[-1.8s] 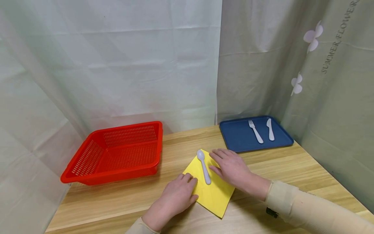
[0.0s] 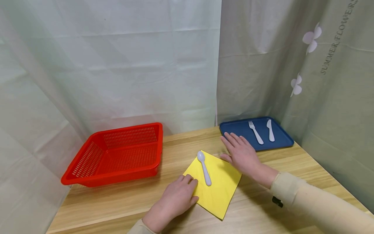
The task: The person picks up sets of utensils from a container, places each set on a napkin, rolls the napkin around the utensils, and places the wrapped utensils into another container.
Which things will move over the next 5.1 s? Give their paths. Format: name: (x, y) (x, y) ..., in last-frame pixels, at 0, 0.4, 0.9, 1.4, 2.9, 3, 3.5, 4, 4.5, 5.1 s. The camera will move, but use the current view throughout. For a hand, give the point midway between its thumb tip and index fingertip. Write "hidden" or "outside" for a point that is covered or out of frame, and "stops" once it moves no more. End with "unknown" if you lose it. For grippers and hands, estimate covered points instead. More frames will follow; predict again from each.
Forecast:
right hand: (215, 147) (220, 144) (225, 140) (228, 137) (234, 131) (235, 131) unknown

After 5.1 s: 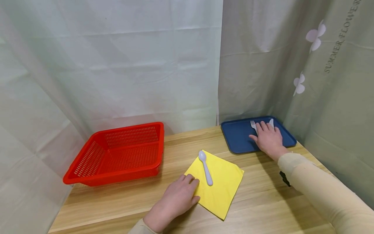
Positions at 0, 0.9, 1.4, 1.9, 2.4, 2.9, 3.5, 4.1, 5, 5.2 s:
right hand: (248, 130) (251, 134) (252, 137) (253, 139) (254, 139) (255, 136) (256, 138) (255, 137) (252, 136) (251, 136)

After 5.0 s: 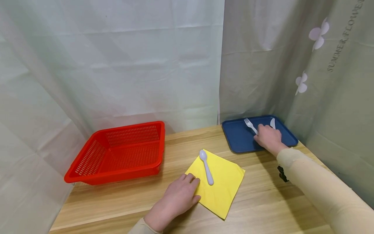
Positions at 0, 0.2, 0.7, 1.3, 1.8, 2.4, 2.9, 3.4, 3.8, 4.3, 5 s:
white plastic fork: (254, 130) (254, 130) (252, 130) (249, 132) (246, 133) (241, 135) (238, 136) (235, 138) (233, 140) (231, 142) (227, 144)
right hand: (253, 136) (253, 136) (251, 137) (247, 139) (245, 140) (240, 142) (238, 144) (235, 145) (232, 148) (230, 150) (227, 152)

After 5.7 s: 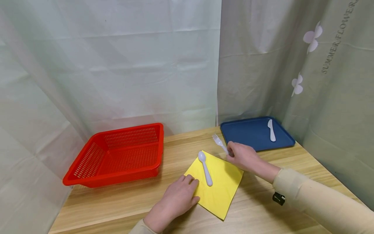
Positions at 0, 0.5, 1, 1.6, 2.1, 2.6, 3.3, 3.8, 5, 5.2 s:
white plastic fork: (223, 148) (221, 152) (218, 156) (218, 159) (215, 164) (213, 165) stops
right hand: (223, 156) (220, 160) (217, 163) (214, 166) (209, 168) (207, 170) (206, 169) (206, 169) (209, 165) (210, 164)

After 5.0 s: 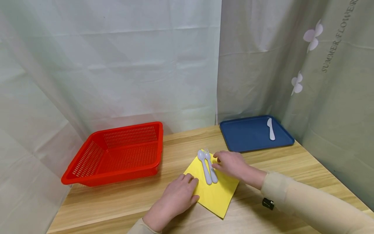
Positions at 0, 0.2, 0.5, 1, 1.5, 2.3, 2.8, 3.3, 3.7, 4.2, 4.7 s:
right hand: (208, 163) (209, 162) (209, 161) (207, 157) (208, 154) unknown

